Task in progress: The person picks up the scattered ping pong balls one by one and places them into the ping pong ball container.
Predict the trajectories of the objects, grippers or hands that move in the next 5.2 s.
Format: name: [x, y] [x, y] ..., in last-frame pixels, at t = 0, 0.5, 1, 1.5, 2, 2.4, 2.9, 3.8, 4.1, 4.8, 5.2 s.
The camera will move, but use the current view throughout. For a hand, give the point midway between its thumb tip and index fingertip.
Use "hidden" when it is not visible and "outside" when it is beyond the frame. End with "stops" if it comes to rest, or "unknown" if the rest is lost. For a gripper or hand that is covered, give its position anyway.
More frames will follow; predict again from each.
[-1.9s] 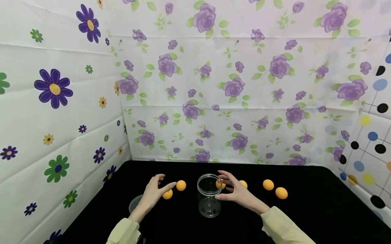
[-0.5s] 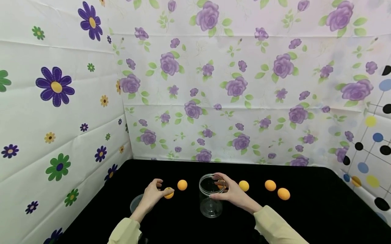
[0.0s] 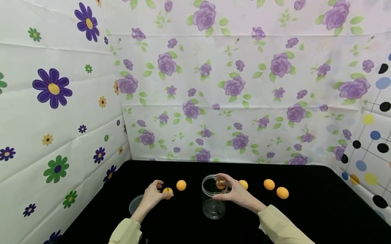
clear plastic jar: [214, 197] [220, 198] [224, 199] [227, 200] stops
orange ping pong ball: [167, 193] [168, 193] [168, 193] [168, 193] [168, 193] [168, 192] [168, 190] [173, 182] [174, 181] [181, 178] [185, 177]
left hand: [166, 186] [166, 188] [165, 189] [166, 190] [167, 191] [167, 190] [168, 188] [173, 180] [174, 178] [180, 176] [184, 174]
right hand: [214, 182] [220, 184] [223, 184] [226, 186] stops

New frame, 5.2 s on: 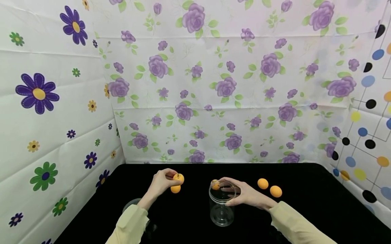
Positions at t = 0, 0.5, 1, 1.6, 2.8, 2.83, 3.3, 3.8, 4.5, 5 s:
orange ping pong ball: [178, 179] [186, 177] [194, 177] [200, 177] [214, 181] [214, 181] [218, 182] [222, 191] [225, 213] [225, 213]
left hand: [177, 176] [185, 174] [193, 175] [199, 174] [212, 178] [212, 178] [216, 179] [217, 180] [214, 178] [208, 173]

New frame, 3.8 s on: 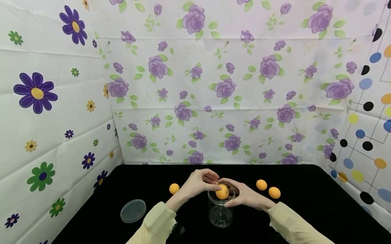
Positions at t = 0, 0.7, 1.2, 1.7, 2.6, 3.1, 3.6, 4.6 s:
orange ping pong ball: [222, 192] [224, 214] stops
left hand: [216, 181] [214, 179] [207, 174] [199, 173] [185, 171] [179, 173] [176, 176] [173, 180]

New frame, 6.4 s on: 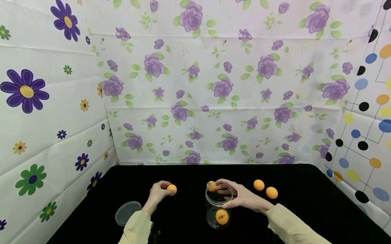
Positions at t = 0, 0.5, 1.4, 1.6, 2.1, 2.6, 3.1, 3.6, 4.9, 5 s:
orange ping pong ball: [172, 190] [174, 188] [182, 183] [184, 183] [188, 180] [194, 178] [199, 174] [203, 174] [215, 180] [215, 180]
left hand: [171, 187] [173, 185] [181, 180] [183, 179] [188, 177] [194, 174] [199, 171] [202, 171] [214, 177] [215, 177]

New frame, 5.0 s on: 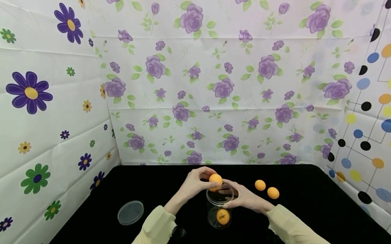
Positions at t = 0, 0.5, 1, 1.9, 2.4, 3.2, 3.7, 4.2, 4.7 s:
orange ping pong ball: [215, 180] [215, 181] [216, 206] stops
left hand: [215, 177] [215, 177] [215, 177] [211, 172] [205, 171] [202, 176] [203, 180] [206, 180] [207, 181]

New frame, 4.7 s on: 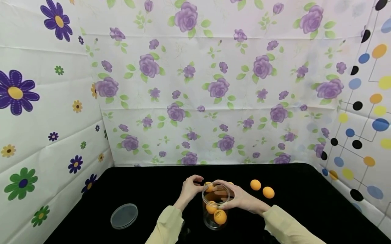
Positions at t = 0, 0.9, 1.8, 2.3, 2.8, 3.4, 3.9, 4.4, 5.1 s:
orange ping pong ball: [209, 186] [209, 186] [209, 187] [209, 186] [205, 186] [203, 185] [199, 185] [197, 183] [198, 181]
left hand: [203, 182] [205, 182] [206, 183] [206, 183] [203, 183] [200, 182] [197, 182] [195, 180] [195, 178]

